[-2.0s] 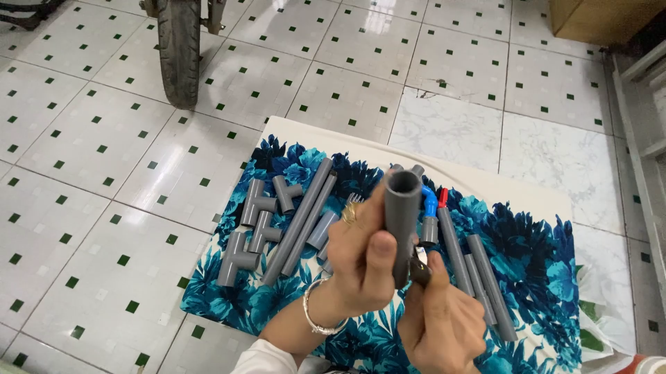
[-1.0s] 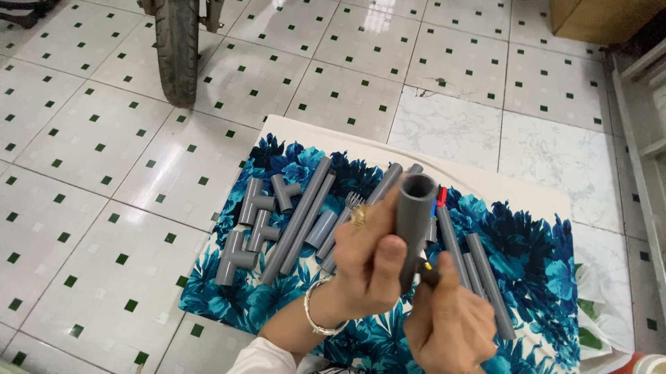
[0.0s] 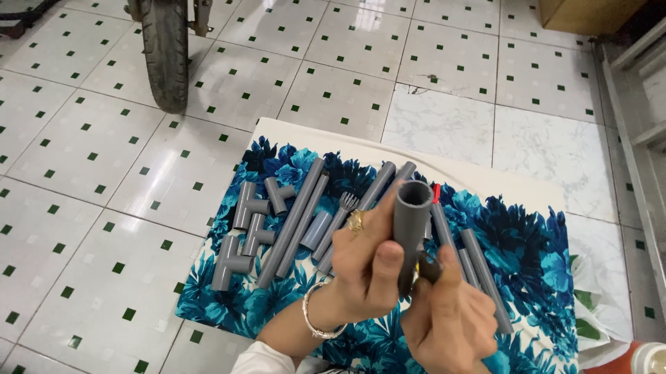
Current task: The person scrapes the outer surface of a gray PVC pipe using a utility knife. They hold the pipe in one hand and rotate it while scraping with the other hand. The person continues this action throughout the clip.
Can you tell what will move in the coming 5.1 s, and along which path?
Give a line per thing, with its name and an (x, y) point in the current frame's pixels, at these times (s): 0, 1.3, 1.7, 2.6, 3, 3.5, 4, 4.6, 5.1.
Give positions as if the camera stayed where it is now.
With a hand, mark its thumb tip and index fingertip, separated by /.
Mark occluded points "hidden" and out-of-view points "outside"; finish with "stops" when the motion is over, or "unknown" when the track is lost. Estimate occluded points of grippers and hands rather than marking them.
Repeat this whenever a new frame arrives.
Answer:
short gray PVC pipe: (410, 237) (389, 229) (390, 230) (386, 232) (390, 230) (387, 232) (395, 232) (398, 235) (391, 233)
black and yellow utility knife: (427, 269) (414, 274) (415, 276) (409, 271) (412, 272) (408, 269) (416, 268) (416, 268) (412, 272)
left hand: (389, 250)/(403, 189) (369, 232)/(385, 175) (372, 234)/(383, 176) (367, 240)/(375, 182) (371, 237)/(376, 181) (367, 237)/(375, 181) (377, 242)/(382, 182) (380, 242)/(387, 186) (372, 239)/(380, 183)
right hand: (424, 276)/(454, 253) (409, 283)/(432, 257) (409, 284)/(432, 259) (405, 281)/(428, 258) (405, 280)/(431, 256) (404, 278)/(429, 257) (412, 275)/(436, 251) (413, 279)/(437, 252) (407, 281)/(431, 258)

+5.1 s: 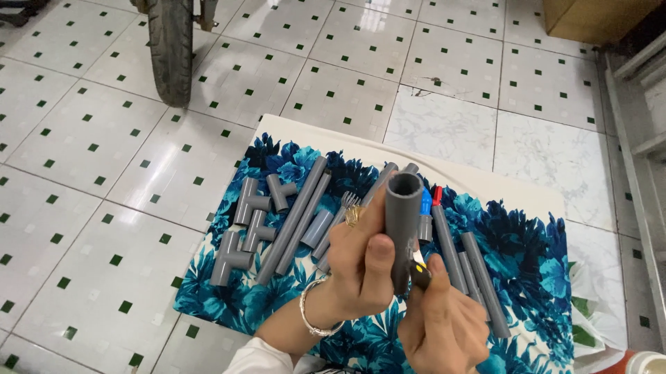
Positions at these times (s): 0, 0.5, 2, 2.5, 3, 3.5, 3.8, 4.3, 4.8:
short gray PVC pipe: (402, 235) (396, 235) (404, 238) (409, 243) (413, 240) (419, 241) (409, 237) (409, 242) (418, 248)
black and yellow utility knife: (419, 274) (414, 276) (424, 278) (426, 277) (431, 268) (433, 270) (424, 271) (425, 269) (435, 274)
left hand: (382, 240)/(392, 184) (376, 234)/(393, 178) (386, 244)/(403, 173) (392, 248)/(413, 183) (398, 243)/(416, 180) (403, 246)/(425, 183) (392, 244)/(407, 179) (394, 246)/(404, 181) (404, 254)/(425, 189)
right hand: (414, 283)/(440, 261) (411, 289)/(431, 259) (419, 289)/(441, 263) (417, 285)/(445, 258) (426, 278)/(457, 252) (430, 280)/(457, 257) (421, 282)/(446, 258) (420, 280)/(449, 256) (430, 279)/(462, 256)

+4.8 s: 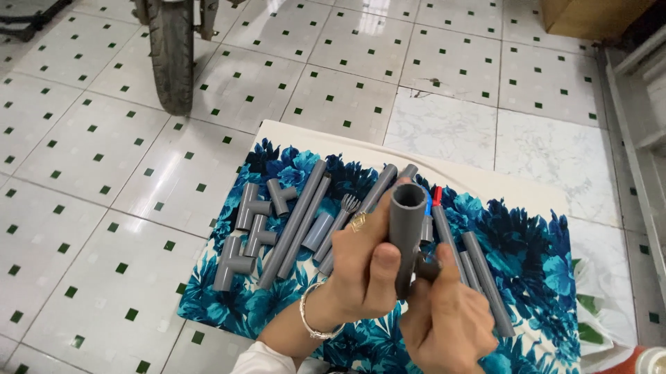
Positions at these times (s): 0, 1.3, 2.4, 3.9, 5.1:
short gray PVC pipe: (406, 242) (407, 241) (405, 241) (417, 250) (415, 246)

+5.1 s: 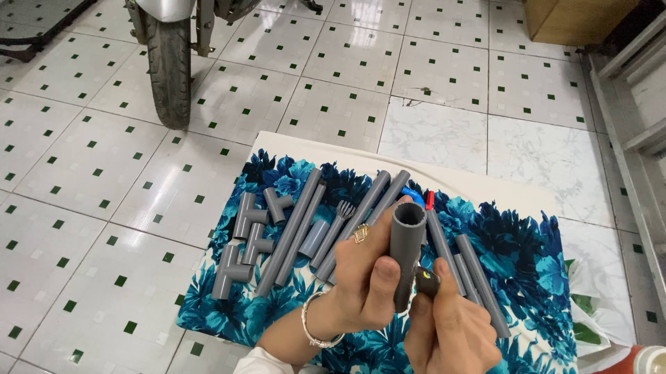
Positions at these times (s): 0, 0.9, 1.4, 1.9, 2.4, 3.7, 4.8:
left hand: (391, 261)/(412, 204) (388, 264)/(409, 206) (385, 260)/(408, 202) (383, 260)/(399, 201) (386, 256)/(402, 198) (376, 254)/(404, 198) (382, 257)/(407, 199)

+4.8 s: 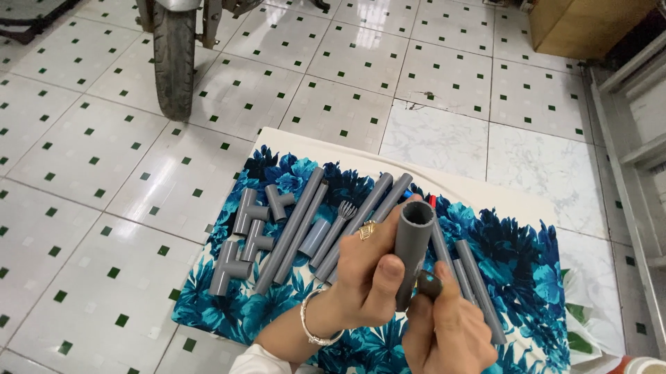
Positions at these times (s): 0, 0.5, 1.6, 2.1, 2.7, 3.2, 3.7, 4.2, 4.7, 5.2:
short gray PVC pipe: (410, 257) (406, 254) (410, 253) (408, 252) (404, 249) (392, 253) (374, 251) (366, 252) (364, 240) (384, 239)
black and yellow utility knife: (429, 285) (423, 282) (427, 278) (423, 280) (419, 279) (421, 283) (420, 275) (411, 266) (397, 268) (411, 267)
left hand: (394, 260)/(419, 202) (389, 258)/(411, 200) (394, 256)/(416, 201) (393, 255)/(411, 200) (386, 249)/(410, 193) (377, 248)/(414, 191) (352, 246)/(403, 194) (344, 254)/(398, 215) (347, 243)/(389, 208) (368, 245)/(391, 188)
right hand: (421, 290)/(445, 265) (417, 289)/(441, 265) (420, 286)/(448, 262) (417, 288)/(439, 262) (413, 288)/(431, 264) (419, 290)/(441, 258) (416, 290)/(445, 251) (405, 280)/(427, 250) (393, 281)/(408, 252) (408, 275)/(431, 252)

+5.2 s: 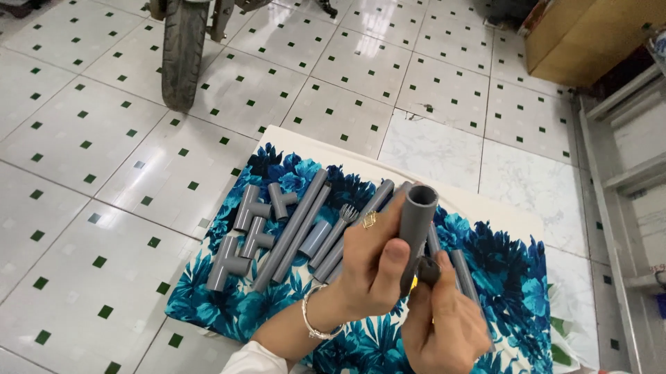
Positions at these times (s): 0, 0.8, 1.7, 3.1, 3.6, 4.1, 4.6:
short gray PVC pipe: (413, 241) (407, 235) (399, 231) (397, 236) (404, 238) (397, 235) (387, 235)
black and yellow utility knife: (427, 271) (417, 273) (412, 271) (425, 278) (443, 275) (432, 274) (411, 271)
left hand: (400, 245)/(420, 192) (395, 238)/(414, 192) (384, 234)/(397, 186) (381, 223)/(408, 183) (389, 225)/(414, 189) (381, 231)/(398, 187) (370, 236)/(384, 189)
right hand: (423, 279)/(448, 258) (414, 286)/(434, 264) (408, 283)/(426, 261) (428, 289)/(441, 257) (437, 286)/(462, 256) (422, 286)/(447, 252) (405, 285)/(423, 248)

